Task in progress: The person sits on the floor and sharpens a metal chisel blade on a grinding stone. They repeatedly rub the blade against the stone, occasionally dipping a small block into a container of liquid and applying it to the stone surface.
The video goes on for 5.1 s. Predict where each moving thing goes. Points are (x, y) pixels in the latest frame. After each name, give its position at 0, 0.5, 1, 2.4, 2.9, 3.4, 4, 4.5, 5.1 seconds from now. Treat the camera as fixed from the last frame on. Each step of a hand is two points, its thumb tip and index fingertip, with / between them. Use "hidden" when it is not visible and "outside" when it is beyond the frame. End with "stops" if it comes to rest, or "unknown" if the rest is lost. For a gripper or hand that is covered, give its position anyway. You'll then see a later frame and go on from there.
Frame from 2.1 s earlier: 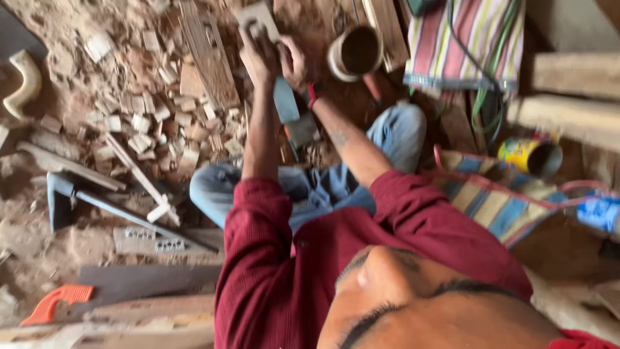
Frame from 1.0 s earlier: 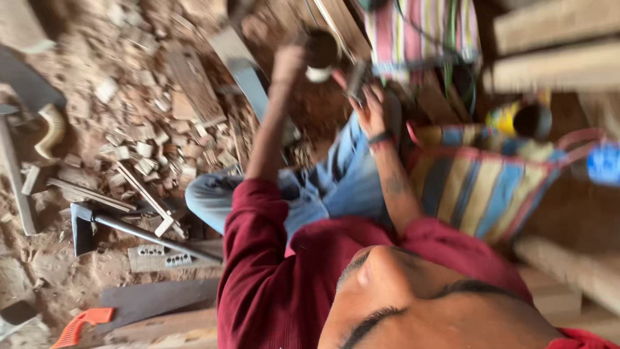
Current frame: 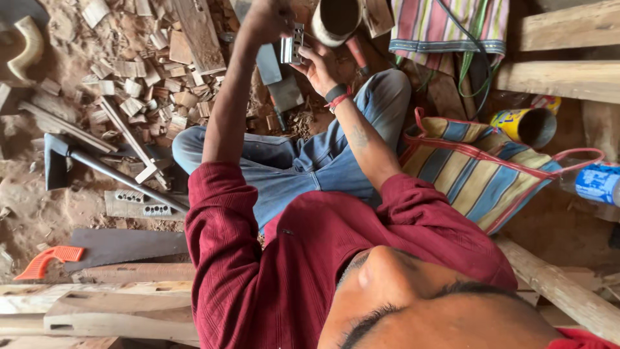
metal blade in sharpening holder: (292, 45) (284, 29) (293, 37) hidden outside outside outside outside (335, 11)
left hand: (301, 26)/(302, 11) (252, 72)/(290, 33) (246, 59)/(273, 9) (268, 71)/(254, 46) (276, 53)/(269, 28) (345, 26)/(347, 24) (359, 15)/(357, 18) (344, 32)/(349, 30) (325, 68)/(325, 40)
right hand: (294, 38)/(290, 19) (294, 20)/(285, 8) (303, 24)/(295, 18) outside outside outside outside outside (333, 11)/outside

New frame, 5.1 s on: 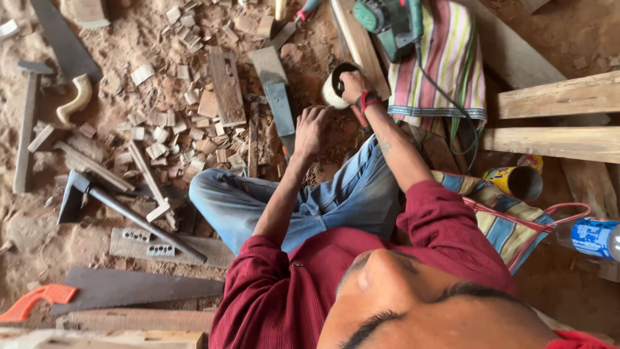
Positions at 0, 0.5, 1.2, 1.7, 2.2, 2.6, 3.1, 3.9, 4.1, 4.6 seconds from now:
metal blade in sharpening holder: (340, 85) (343, 73) (293, 90) (304, 105) (306, 107) (306, 106) (307, 107) (304, 103) (304, 104) (305, 109)
left hand: (330, 128)/(332, 106) (280, 120)/(280, 118) (273, 118)/(271, 109) (297, 118)/(296, 109) (298, 122)/(297, 113) (299, 123)/(297, 113) (300, 123)/(298, 114) (306, 119)/(296, 99) (303, 120)/(295, 100) (288, 125)/(270, 98)
right hand: (339, 85)/(336, 76) (334, 75)/(335, 60) (292, 78)/(291, 69) (319, 95)/(317, 93) (324, 101)/(319, 97) (323, 100)/(315, 94) (322, 97)/(313, 93) (314, 99)/(308, 89) (314, 101)/(308, 91) (315, 106)/(307, 93)

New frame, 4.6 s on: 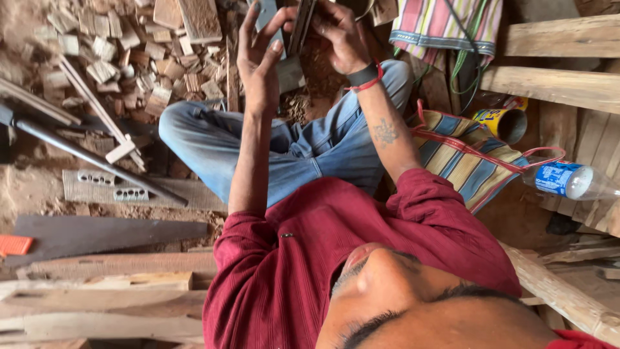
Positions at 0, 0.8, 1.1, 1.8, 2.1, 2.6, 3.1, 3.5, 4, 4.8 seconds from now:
metal blade in sharpening holder: (301, 25) (296, 27) (304, 27) (290, 18) (259, 41) (263, 41) (279, 38) (281, 42) (268, 34) (262, 20)
left hand: (282, 45)/(256, 4) (272, 41)/(247, 3) (220, 41)/(230, 34) (198, 29)/(167, 6) (254, 47)/(245, 18) (264, 45)/(258, 32) (280, 40)/(273, 27) (280, 43)/(277, 32) (270, 40)/(269, 34) (267, 21)/(267, 12)
right hand: (314, 21)/(303, 1) (310, 21)/(301, 2) (318, 22)/(307, 5) (290, 19)/outside (257, 22)/(236, 16) (261, 55)/(284, 1) (278, 52)/(292, 4) (275, 57)/(294, 11) outside outside

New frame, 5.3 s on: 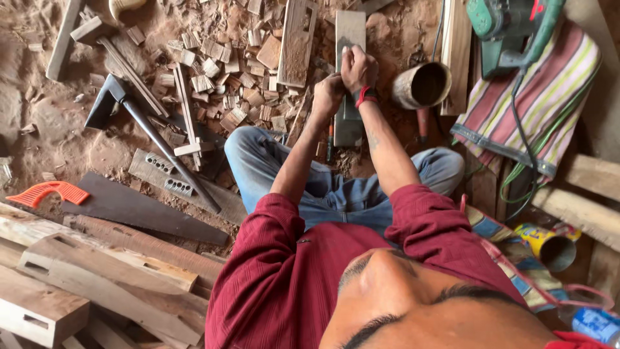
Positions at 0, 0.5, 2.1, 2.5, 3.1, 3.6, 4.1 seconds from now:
metal blade in sharpening holder: (344, 79) (342, 76) (343, 92) (344, 79) (342, 87) (346, 83) (343, 77)
left hand: (348, 80)/(351, 74) (345, 80)/(349, 74) (340, 100)/(346, 95) (344, 83)/(349, 77) (347, 91)/(352, 86) (351, 84)/(352, 79) (350, 73)/(354, 69)
right hand: (340, 41)/(347, 55) (345, 39)/(349, 51) (349, 48)/(351, 49) (347, 26)/(350, 36) (349, 44)/(350, 49) (347, 33)/(350, 45) (350, 24)/(351, 32)

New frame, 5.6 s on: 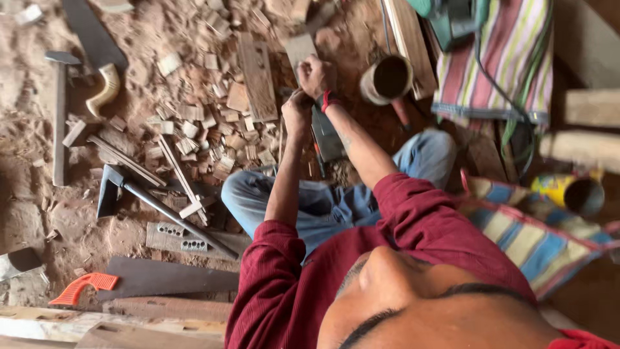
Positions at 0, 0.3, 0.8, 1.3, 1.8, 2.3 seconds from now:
metal blade in sharpening holder: (306, 94) (310, 113) (307, 112) (308, 110) stops
left hand: (309, 98)/(310, 95) (310, 118)/(310, 117) (311, 117)/(312, 115) (310, 117)/(312, 117) (312, 108)/(312, 105) (309, 109)/(311, 109)
right hand: (293, 56)/(300, 63) (299, 72)/(307, 83) (301, 74)/(308, 77) (299, 67)/(305, 73) (301, 60)/(306, 67) (298, 70)/(306, 77)

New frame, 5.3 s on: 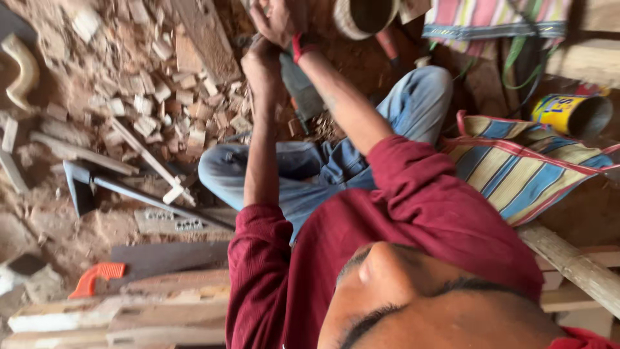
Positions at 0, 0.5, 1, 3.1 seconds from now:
left hand: (273, 45)/(276, 39) (272, 50)/(273, 52) (272, 45)/(274, 44) (275, 53)/(274, 52)

